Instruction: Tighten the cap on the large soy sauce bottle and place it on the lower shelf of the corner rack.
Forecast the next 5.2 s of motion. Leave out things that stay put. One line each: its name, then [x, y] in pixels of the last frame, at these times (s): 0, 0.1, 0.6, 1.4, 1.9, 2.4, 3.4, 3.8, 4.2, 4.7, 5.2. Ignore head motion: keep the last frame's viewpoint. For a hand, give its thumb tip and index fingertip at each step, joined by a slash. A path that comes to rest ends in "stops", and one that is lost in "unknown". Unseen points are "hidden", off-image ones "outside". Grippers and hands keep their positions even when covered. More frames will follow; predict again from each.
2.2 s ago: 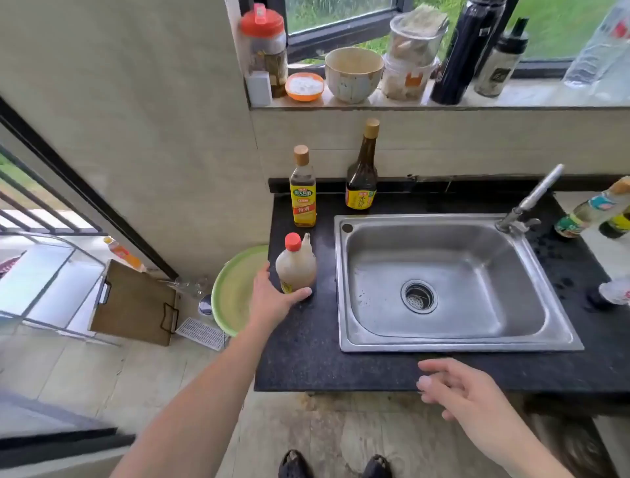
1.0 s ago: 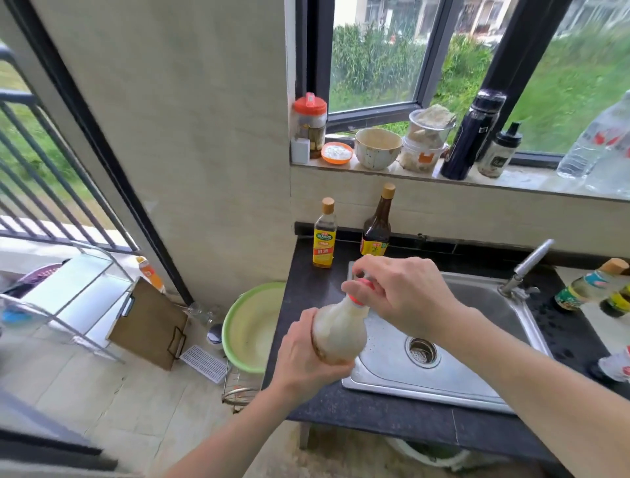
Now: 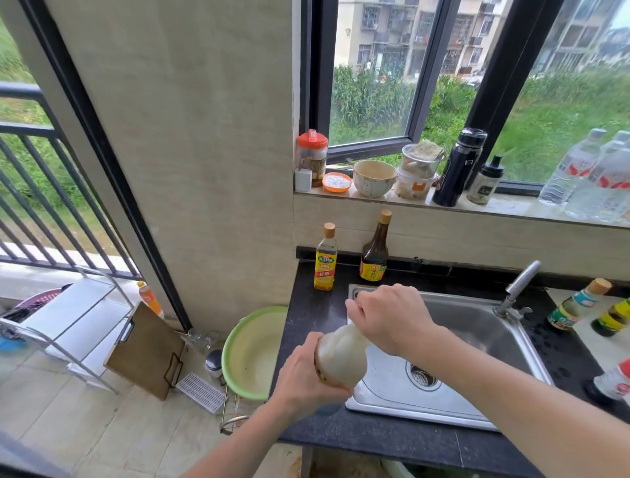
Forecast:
large soy sauce jug with red cap: [342, 356] [341, 357] [344, 359] [340, 362] [333, 364] [323, 360] [413, 379] outside outside hidden hidden
left hand: [353, 392]/[332, 345] [350, 394]/[332, 343] [352, 396]/[335, 345] [353, 399]/[332, 351] [348, 404]/[325, 352] [345, 393]/[310, 345] [414, 452]/[389, 400] outside/[591, 471] outside outside unknown
right hand: [352, 293]/[374, 316] [352, 306]/[376, 323] [359, 302]/[382, 322] [347, 295]/[363, 312] [344, 301]/[365, 318] [336, 299]/[352, 318] [445, 349]/[455, 331] outside/[629, 437] outside unknown

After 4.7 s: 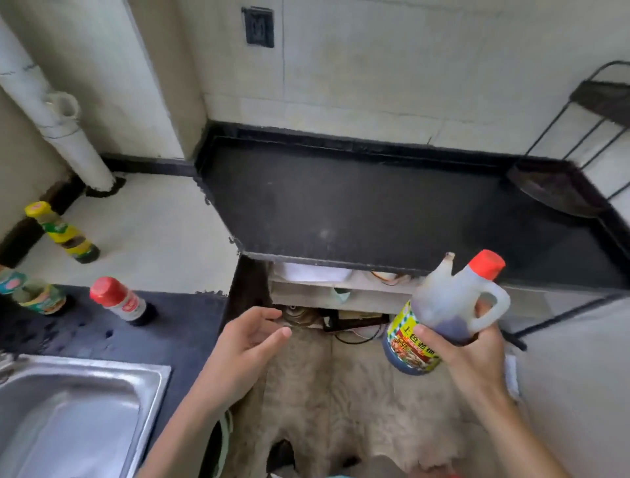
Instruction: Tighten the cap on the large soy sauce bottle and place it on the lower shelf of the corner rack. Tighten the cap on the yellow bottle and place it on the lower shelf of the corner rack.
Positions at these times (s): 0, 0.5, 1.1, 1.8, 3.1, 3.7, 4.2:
large soy sauce jug with red cap: [440, 317] [610, 293] outside [609, 163] [582, 165] [596, 161] [596, 161]
left hand: [290, 328]/[288, 316] [498, 283]/[492, 271] [552, 210]/[548, 206] [575, 186]/[562, 188] [561, 193]/[547, 200] [553, 186]/[545, 186] [596, 173]/[575, 178]
right hand: [411, 331]/[442, 304] [563, 304]/[612, 286] [617, 254]/outside [590, 175]/[611, 158] [564, 177]/[583, 179] [600, 195]/[592, 195] [613, 164]/[601, 158]

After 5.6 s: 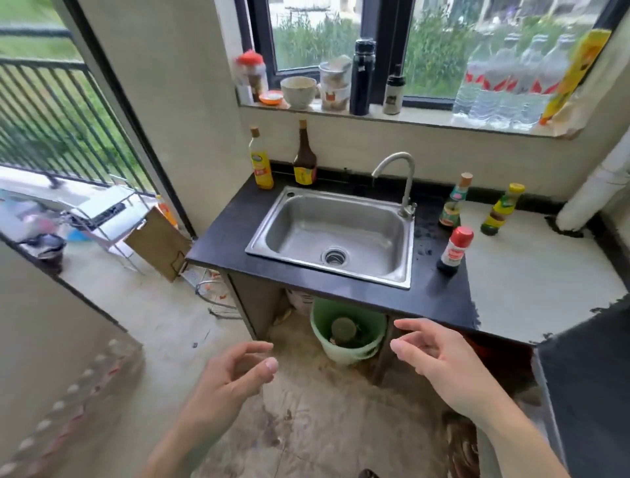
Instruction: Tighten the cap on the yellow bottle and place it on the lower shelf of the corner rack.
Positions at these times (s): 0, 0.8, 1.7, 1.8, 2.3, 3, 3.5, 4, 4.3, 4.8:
yellow-label cooking wine bottle: [260, 162] [260, 162] [258, 158] [260, 160] [250, 145] [231, 127] [237, 146] [232, 146] stops
left hand: [278, 358]/[275, 352] [174, 200]/[175, 201] [186, 171]/[189, 179] [186, 170]/[189, 178] [202, 147]/[205, 147] [221, 139]/[227, 133] [218, 151]/[221, 149] [217, 154]/[221, 151] [216, 156]/[220, 151] [214, 154]/[217, 147]
right hand: [389, 342]/[389, 325] [246, 203]/[247, 197] [248, 153]/[260, 142] [247, 155]/[258, 147] [234, 138]/[244, 130] [215, 77]/[234, 81] [243, 102]/[246, 111] [235, 97]/[241, 108] [235, 94]/[239, 107] [234, 93]/[238, 104]

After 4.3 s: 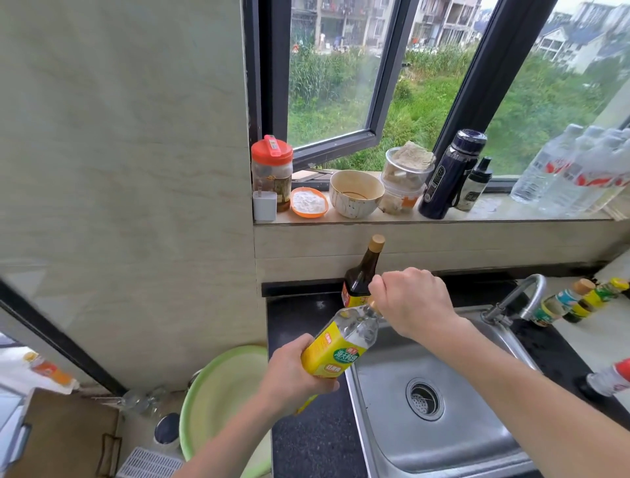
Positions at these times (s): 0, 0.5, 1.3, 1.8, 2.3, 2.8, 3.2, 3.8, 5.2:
yellow-label cooking wine bottle: [341, 343] [340, 340] [346, 345] [344, 351] [357, 350] [406, 357] [385, 366] [290, 371] hidden
left hand: [340, 389]/[323, 361] [335, 386]/[320, 359] [336, 392]/[328, 355] [334, 398]/[325, 361] [338, 398]/[323, 369] [366, 409]/[352, 375] [352, 416]/[336, 383] [301, 408]/[289, 380] outside
right hand: [376, 268]/[382, 291] [370, 265]/[386, 288] [365, 274]/[380, 291] [365, 284]/[376, 299] [370, 288]/[386, 305] [397, 300]/[409, 314] [382, 297]/[399, 318] [376, 329]/[367, 322] outside

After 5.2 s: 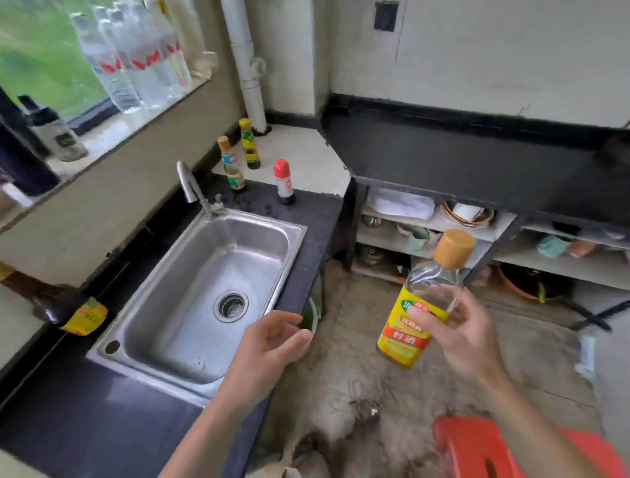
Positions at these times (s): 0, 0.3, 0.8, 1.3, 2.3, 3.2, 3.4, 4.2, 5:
yellow-label cooking wine bottle: [421, 304] [456, 281] [547, 233] outside outside outside outside outside outside
left hand: [310, 335]/[305, 326] [337, 289]/[335, 282] [438, 208]/[436, 204] [571, 143]/[564, 144] [626, 112]/[623, 112] outside outside outside outside
right hand: [410, 315]/[422, 295] [446, 289]/[461, 273] [537, 244]/[552, 235] outside outside outside outside outside outside

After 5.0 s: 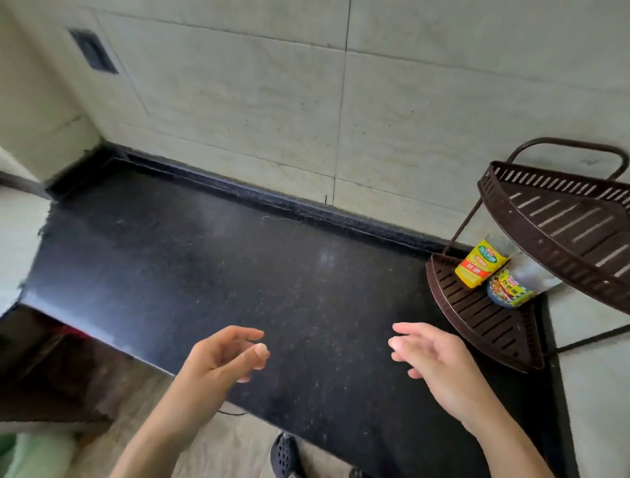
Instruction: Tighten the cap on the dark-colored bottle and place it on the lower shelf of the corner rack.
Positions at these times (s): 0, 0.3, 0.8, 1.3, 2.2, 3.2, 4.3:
left hand: [261, 347]/[265, 340] outside outside outside unknown
right hand: [393, 341]/[389, 325] [333, 358]/[322, 339] outside outside outside outside unknown

